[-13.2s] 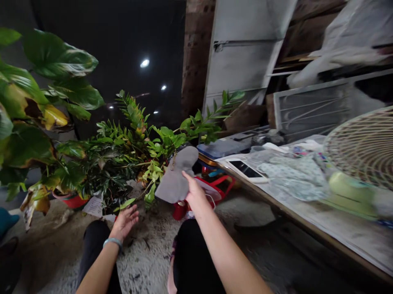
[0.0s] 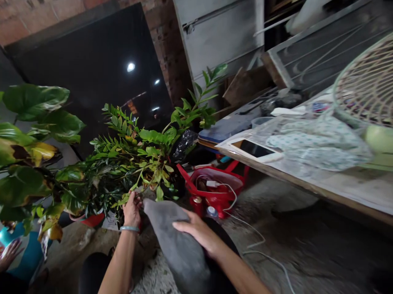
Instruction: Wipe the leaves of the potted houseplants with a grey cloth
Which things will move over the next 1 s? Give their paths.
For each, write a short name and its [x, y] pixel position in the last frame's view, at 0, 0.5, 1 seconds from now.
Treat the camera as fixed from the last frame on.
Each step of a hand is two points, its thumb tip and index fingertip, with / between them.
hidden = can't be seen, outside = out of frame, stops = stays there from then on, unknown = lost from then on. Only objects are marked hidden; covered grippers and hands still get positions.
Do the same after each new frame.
grey cloth with yellow underside: [176, 242] [165, 234] [163, 224]
right hand: [173, 221]/[171, 213] [160, 217]/[161, 213] [160, 212]/[159, 203]

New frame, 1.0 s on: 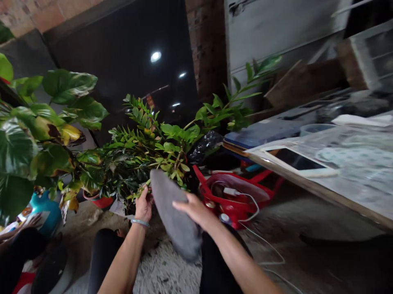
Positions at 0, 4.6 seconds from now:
grey cloth with yellow underside: [174, 215] [91, 201]
right hand: [172, 203]/[173, 196] [89, 199]/[94, 191]

